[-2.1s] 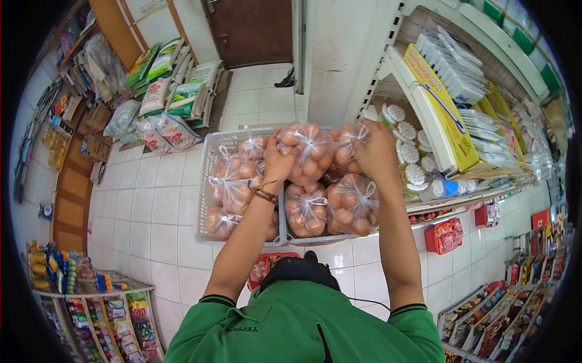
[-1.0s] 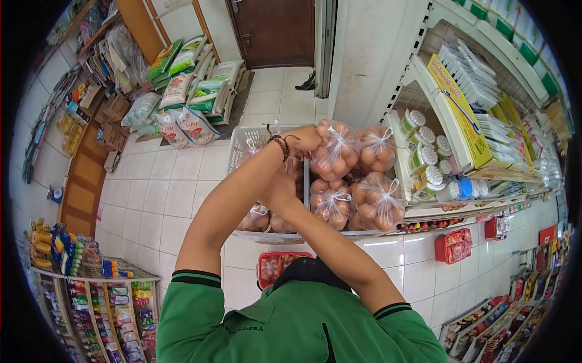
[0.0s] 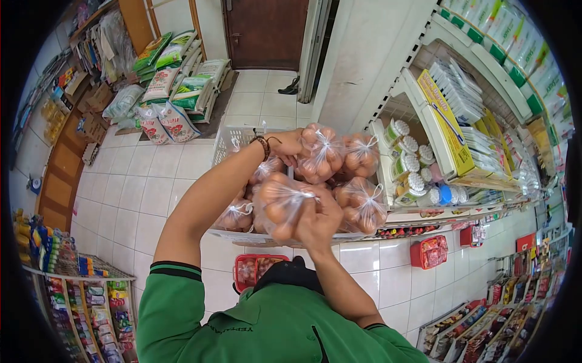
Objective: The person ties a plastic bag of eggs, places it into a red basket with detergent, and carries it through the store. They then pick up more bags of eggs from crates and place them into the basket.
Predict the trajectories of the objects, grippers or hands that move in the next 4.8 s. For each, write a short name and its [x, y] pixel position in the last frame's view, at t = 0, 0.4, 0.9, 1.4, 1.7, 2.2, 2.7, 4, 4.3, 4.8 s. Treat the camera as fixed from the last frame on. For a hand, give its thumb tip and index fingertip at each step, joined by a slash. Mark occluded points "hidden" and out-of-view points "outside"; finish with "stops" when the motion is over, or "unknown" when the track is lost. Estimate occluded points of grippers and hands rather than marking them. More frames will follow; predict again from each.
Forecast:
large clear bag of eggs: [318, 152] [318, 149] [318, 148] [316, 149] [318, 146] [315, 146] [315, 146] [314, 148] [299, 144] [237, 141]
large clear bag of eggs: [284, 207] [312, 202] [312, 201] [312, 204] [313, 200] stops
left hand: [313, 155]/[307, 135] [312, 160]/[309, 131] [313, 160]/[296, 141] [308, 164]/[289, 143] [310, 158]/[292, 137] [306, 157]/[290, 142] [308, 157]/[293, 143] [305, 146]/[297, 141] [284, 140]/[279, 137] [221, 134]/[221, 134]
right hand: [306, 195]/[305, 188] [331, 193]/[330, 188] [329, 184]/[330, 179] [325, 194]/[325, 186] [330, 180]/[328, 173] [328, 181]/[326, 174] [326, 179]/[325, 174] [324, 187]/[323, 181] stops

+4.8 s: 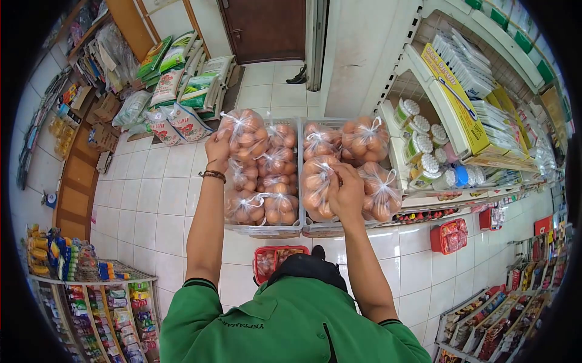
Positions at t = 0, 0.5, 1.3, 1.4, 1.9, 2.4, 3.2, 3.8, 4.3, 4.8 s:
large clear bag of eggs: [321, 187] [321, 187] [320, 181] [320, 179] [328, 175] stops
large clear bag of eggs: [365, 140] [365, 140] [365, 140] [365, 140] [365, 140] [360, 139] [344, 136] stops
large clear bag of eggs: [379, 191] [379, 191] [379, 191] [379, 191] [379, 191] [379, 191] [379, 191] [374, 189] [371, 180] [368, 178]
left hand: [227, 129]/[227, 129] [239, 135]/[227, 142] [309, 180]/[304, 155] [320, 184]/[319, 157] [328, 181]/[322, 156] [327, 187]/[315, 153] [323, 195]/[319, 163] [324, 194]/[320, 160] [323, 195]/[320, 161] [325, 191]/[308, 154]
right hand: [333, 175]/[332, 167] [334, 174]/[332, 167] [335, 159]/[335, 154] [337, 157]/[337, 154] [345, 150]/[348, 145] [370, 125]/[372, 125] [356, 112]/[355, 117] [383, 188]/[390, 176] [388, 169]/[389, 171] [384, 179]/[389, 172]

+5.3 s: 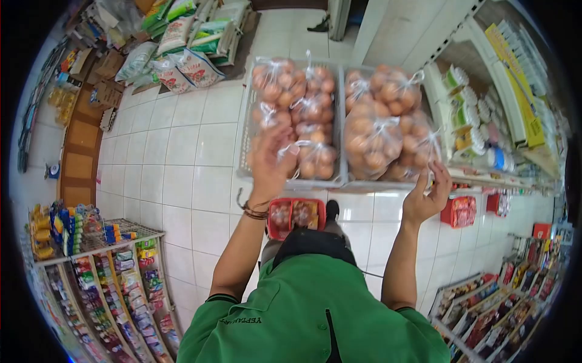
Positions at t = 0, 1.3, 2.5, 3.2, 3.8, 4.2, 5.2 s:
large clear bag of eggs: [278, 83] [278, 83] [232, 53] [232, 72] [271, 86] [295, 97] [382, 78]
small clear bag of eggs: [270, 156] [270, 156] [270, 156] [268, 143] [272, 158] stops
left hand: [297, 151]/[288, 126] [249, 200]/[247, 192] [214, 32]/[218, 33] [219, 48]/[223, 50] [266, 60]/[267, 62] [305, 69]/[308, 62] [308, 66]/[307, 63]
right hand: [426, 171]/[432, 164] [366, 262]/[368, 260] [263, 116]/[270, 111] [286, 139]/[280, 125] [279, 134]/[285, 114] [303, 84]/[306, 70] [417, 51]/[411, 51]

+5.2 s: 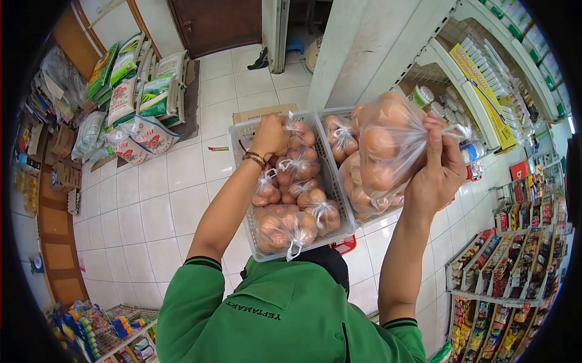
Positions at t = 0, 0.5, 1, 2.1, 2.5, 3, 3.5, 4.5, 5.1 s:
large clear bag of eggs: [391, 145] [410, 176] [412, 186] [392, 173] [389, 174] [385, 179] [387, 181] [335, 151] [293, 150]
small clear bag of eggs: [296, 134] [313, 147] [338, 221] [332, 209] stops
small clear bag of eggs: hidden hidden [305, 148] [305, 148] [305, 148] [305, 148] [306, 147] [304, 180] [300, 174]
small clear bag of eggs: [266, 190] [266, 190] [266, 190] [266, 190] [281, 188] stops
left hand: [289, 125]/[286, 122] [302, 126]/[298, 129] [346, 211]/[349, 206] [284, 162]/[287, 159] [267, 191]/[265, 187] [300, 154]/[292, 150] [296, 133]/[298, 133] [292, 200]/[292, 194] [281, 174]/[289, 166]
right hand: [432, 128]/[426, 128] [457, 167]/[449, 168] [460, 181]/[453, 177] [443, 164]/[433, 162] [439, 165]/[430, 165] [434, 173]/[423, 170] [436, 178]/[424, 175] [363, 122]/[362, 121] [298, 133]/[297, 133]

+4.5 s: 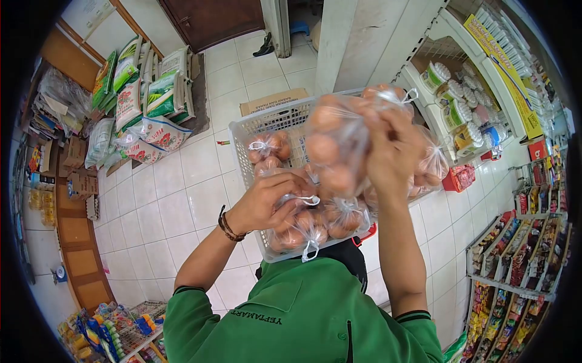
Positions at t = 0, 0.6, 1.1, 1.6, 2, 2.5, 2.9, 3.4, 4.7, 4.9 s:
large clear bag of eggs: [339, 147] [299, 142] [301, 141] [299, 140] [299, 135] [303, 129] stops
small clear bag of eggs: [296, 195] [283, 197] stops
small clear bag of eggs: [269, 147] [269, 147] [270, 145] [270, 144] [269, 146] [269, 142] [266, 142] [265, 139] [324, 216] [332, 225]
left hand: [296, 202]/[296, 196] [285, 172]/[293, 163] [286, 174]/[288, 151] [262, 142]/[259, 142] [263, 145]/[259, 144] [255, 143]/[256, 147] [251, 138]/[259, 143] [235, 124]/[243, 132] [322, 215]/[318, 222] [330, 227]/[322, 231]
right hand: [369, 112]/[368, 111] [303, 123]/[302, 123] [305, 121]/[305, 121] [306, 123]/[305, 125] [309, 117]/[306, 116] [322, 110]/[319, 109] [324, 109]/[323, 106] [330, 115]/[329, 116] stops

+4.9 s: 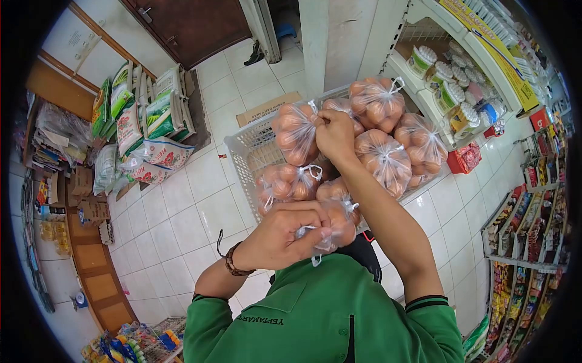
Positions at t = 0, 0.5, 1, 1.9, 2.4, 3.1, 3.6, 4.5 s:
large clear bag of eggs: [297, 133] [297, 134] [297, 134] [295, 135] [292, 140] [289, 142] [285, 138] [288, 149]
small clear bag of eggs: [329, 227] [326, 236] [326, 241] [321, 231] stops
left hand: [324, 230]/[317, 234] [337, 222]/[327, 225] [327, 247]/[325, 240] [293, 186]/[284, 168] [298, 198]/[284, 175] [298, 199]/[284, 180] stops
right hand: [315, 118]/[315, 118] [315, 119]/[316, 120] [315, 121]/[316, 120] [308, 118]/[310, 122] [293, 125]/[293, 125] [287, 129]/[289, 128] [286, 124]/[285, 123] [292, 152]/[290, 148]

